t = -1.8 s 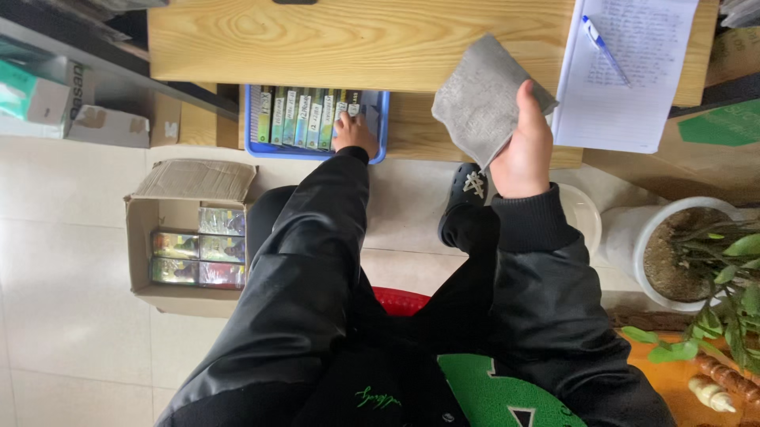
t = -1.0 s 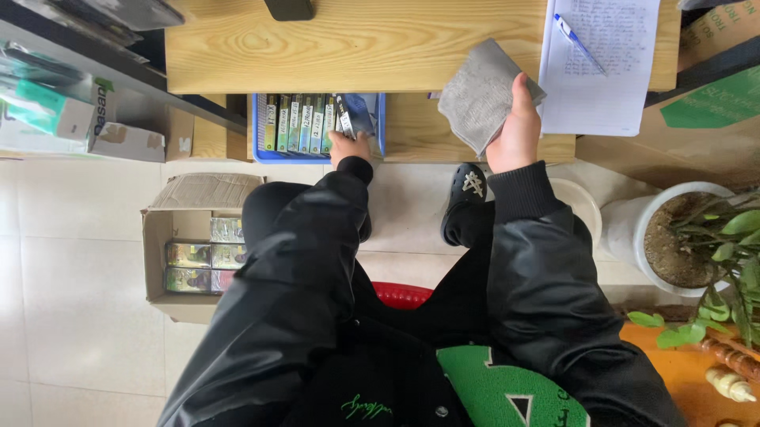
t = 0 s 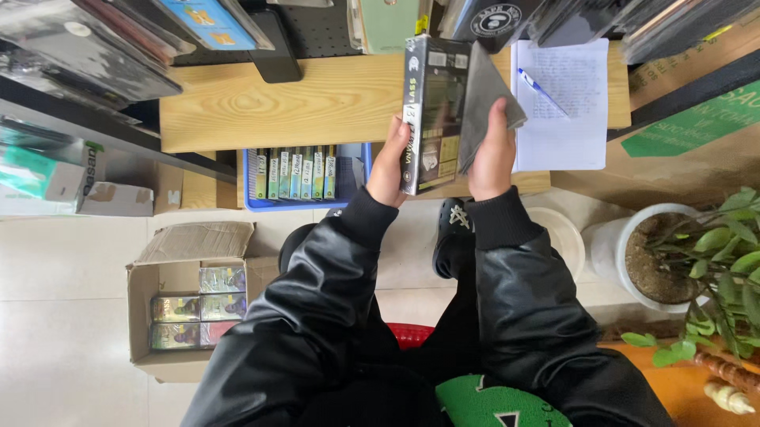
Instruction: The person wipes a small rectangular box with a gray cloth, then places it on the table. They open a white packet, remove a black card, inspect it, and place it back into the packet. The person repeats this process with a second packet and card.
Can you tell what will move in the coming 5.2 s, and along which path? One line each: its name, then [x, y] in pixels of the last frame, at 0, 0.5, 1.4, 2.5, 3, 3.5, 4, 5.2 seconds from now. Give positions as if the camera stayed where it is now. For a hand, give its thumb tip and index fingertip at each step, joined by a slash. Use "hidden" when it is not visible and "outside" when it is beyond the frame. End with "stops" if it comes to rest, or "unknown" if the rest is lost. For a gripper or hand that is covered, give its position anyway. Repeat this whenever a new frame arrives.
gray cloth: [484, 97] [510, 86] [462, 98] [409, 148] [481, 96] [463, 136] [458, 135] [361, 197]
dark screen protector box with gorilla print: [435, 114] [421, 101] [436, 161] [415, 123] [435, 163] [400, 143] [378, 101] [331, 108]
left hand: [416, 130]/[425, 103] [382, 101]/[422, 92] [431, 163]/[447, 134] [395, 129]/[409, 101] [421, 157]/[448, 148] [368, 126]/[411, 118] [346, 117]/[337, 91] [295, 87]/[338, 88]
right hand: [505, 103]/[503, 98] [531, 111]/[533, 90] [460, 140]/[471, 74] [402, 193]/[402, 132] [485, 117]/[485, 71] [460, 102]/[458, 109] [485, 117]/[475, 121] [381, 253]/[355, 211]

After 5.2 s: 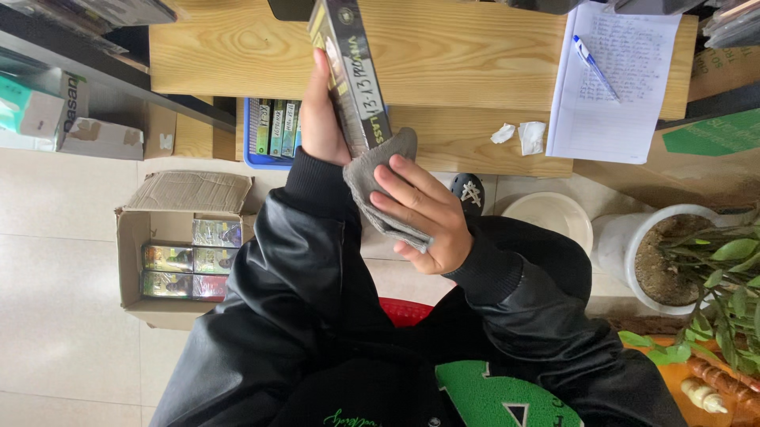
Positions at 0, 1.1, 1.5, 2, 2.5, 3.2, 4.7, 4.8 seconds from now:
gray cloth: [382, 187] [434, 124] [403, 156] [452, 151] [466, 116] [381, 174] [412, 157] [413, 157]
dark screen protector box with gorilla print: [353, 83] [400, 118] [358, 86] [364, 83] [439, 171] [344, 82] [392, 94] [397, 97]
left hand: [316, 56]/[363, 61] [388, 88]/[397, 70] [332, 59]/[351, 58] [314, 76]/[371, 38] [432, 135]/[469, 128] [287, 61]/[330, 29] [379, 92]/[391, 91] [385, 94]/[401, 84]
right hand: [401, 250]/[375, 202] [417, 172]/[435, 110] [401, 197]/[397, 149] [466, 156]/[447, 118] [443, 169]/[453, 102] [392, 223]/[362, 191] [429, 210]/[399, 164] [442, 195]/[405, 155]

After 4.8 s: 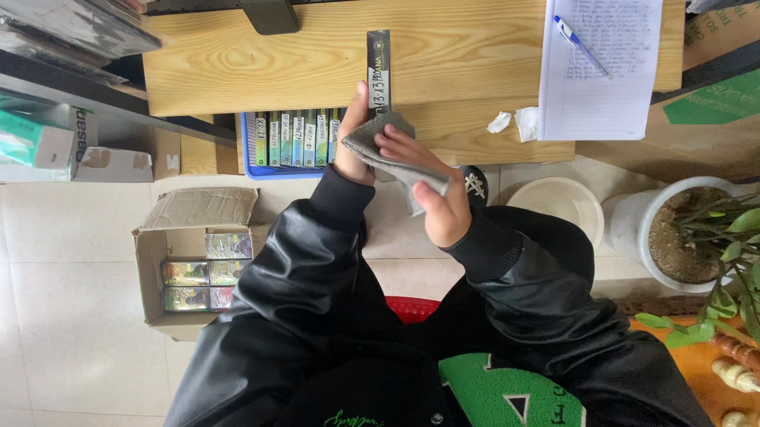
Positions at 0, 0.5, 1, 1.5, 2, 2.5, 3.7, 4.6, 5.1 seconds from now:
gray cloth: [387, 154] [454, 81] [378, 145] [465, 109] [433, 91] [370, 161] [418, 135] [463, 100] [413, 159]
dark screen protector box with gorilla print: [379, 97] [423, 147] [380, 92] [380, 108] [423, 159] [362, 93] [391, 115] [417, 130] [328, 92]
left hand: [366, 95]/[382, 84] [408, 119]/[437, 96] [343, 89]/[402, 90] [353, 95]/[389, 72] [407, 121]/[430, 96] [312, 81]/[388, 80] [357, 98]/[382, 87] [379, 115]/[369, 75] [286, 88]/[289, 57]
right hand: [417, 189]/[381, 153] [445, 156]/[446, 79] [369, 208]/[354, 155] [512, 120]/[482, 95] [434, 143]/[440, 75] [368, 216]/[344, 171] [441, 190]/[411, 139] [471, 146]/[454, 86] [427, 172]/[392, 141]

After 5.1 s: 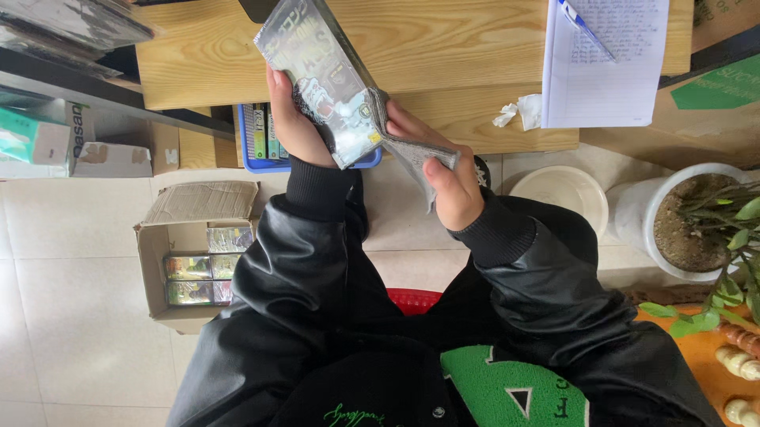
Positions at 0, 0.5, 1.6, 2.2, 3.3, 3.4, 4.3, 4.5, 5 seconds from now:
gray cloth: [411, 149] [484, 106] [415, 142] [446, 89] [504, 121] [460, 128] [469, 118] [480, 105] [483, 103]
dark screen protector box with gorilla print: [323, 81] [398, 102] [313, 75] [422, 148] [431, 113] [441, 126] [444, 146] [451, 145] [454, 144]
left hand: [279, 78]/[281, 45] [366, 106]/[334, 53] [263, 73]/[281, 42] [407, 105]/[441, 84] [414, 143]/[426, 73] [433, 164]/[454, 107] [434, 171]/[452, 110] [434, 175]/[457, 113] [435, 179]/[457, 114]
right hand: [425, 163]/[389, 131] [538, 86]/[476, 54] [436, 130]/[401, 109] [426, 152]/[418, 79] [539, 174]/[505, 110] [499, 213]/[447, 138] [508, 157]/[456, 125] [506, 152]/[465, 111] [509, 133]/[464, 103]

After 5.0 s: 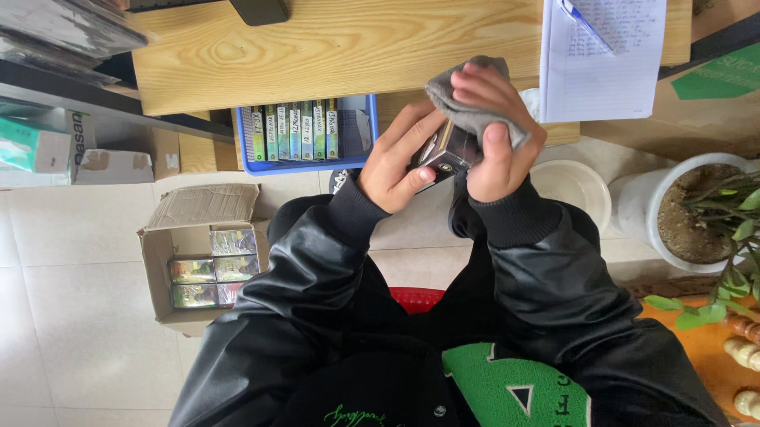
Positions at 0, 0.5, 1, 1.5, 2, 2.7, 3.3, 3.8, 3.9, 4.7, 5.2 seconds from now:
gray cloth: [473, 101] [472, 108] [456, 90] [477, 97] [414, 94] [368, 144] [401, 141] [411, 135] [407, 145] [392, 107] [427, 106]
dark screen protector box with gorilla print: [446, 142] [417, 98] [426, 115] [424, 130] [410, 161] [315, 86] [320, 89] [329, 88] [320, 88] [338, 109] [333, 90]
left hand: [428, 178]/[448, 112] [427, 140]/[411, 73] [441, 158]/[427, 93] [402, 133]/[422, 79] [376, 93]/[418, 78] [258, 86]/[290, 59] [275, 109]/[284, 97] [294, 117]/[304, 114] [287, 118]/[290, 111] [296, 96]/[329, 59] [269, 93]/[302, 53]
right hand: [499, 130]/[454, 101] [498, 132]/[466, 93] [468, 105]/[444, 79] [512, 70]/[505, 96] [389, 162]/[395, 86] [401, 169]/[372, 151] [418, 161]/[430, 192] [431, 150]/[414, 136] [418, 188]/[418, 164] [378, 167]/[373, 115] [454, 105]/[442, 95]

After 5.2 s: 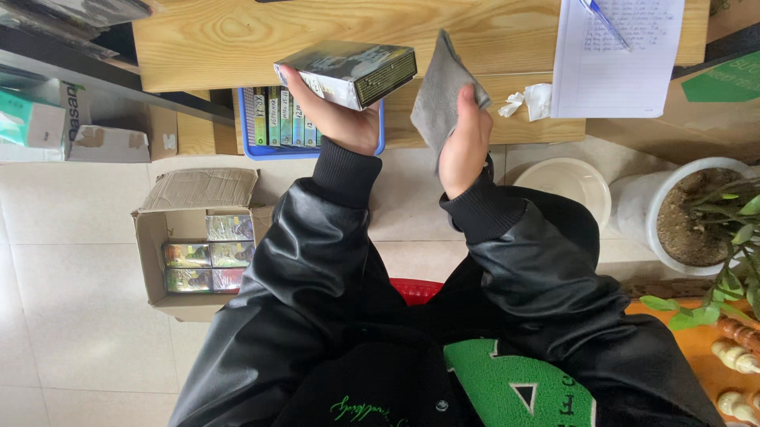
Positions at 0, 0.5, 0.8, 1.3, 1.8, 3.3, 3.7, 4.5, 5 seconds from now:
gray cloth: [444, 95] [410, 83] [414, 81] [429, 79] [394, 97] [491, 44] [499, 42] stops
dark screen protector box with gorilla print: [347, 74] [346, 92] [350, 85] [360, 94] [342, 94] [348, 66] [349, 66] [403, 84] [362, 78]
left hand: [281, 72]/[316, 33] [304, 78]/[348, 40] [299, 78]/[343, 44] [312, 75]/[347, 58] [308, 85]/[348, 46] [294, 54]/[326, 22] [297, 54]/[328, 28] [379, 66]/[409, 58] [300, 57]/[352, 36]
right hand: [472, 95]/[458, 85] [401, 140]/[399, 86] [421, 123]/[426, 75] [414, 145]/[413, 89] [371, 149]/[380, 101] [519, 56]/[515, 50] [535, 51]/[590, 15] [463, 77]/[472, 42] [410, 119]/[415, 112]

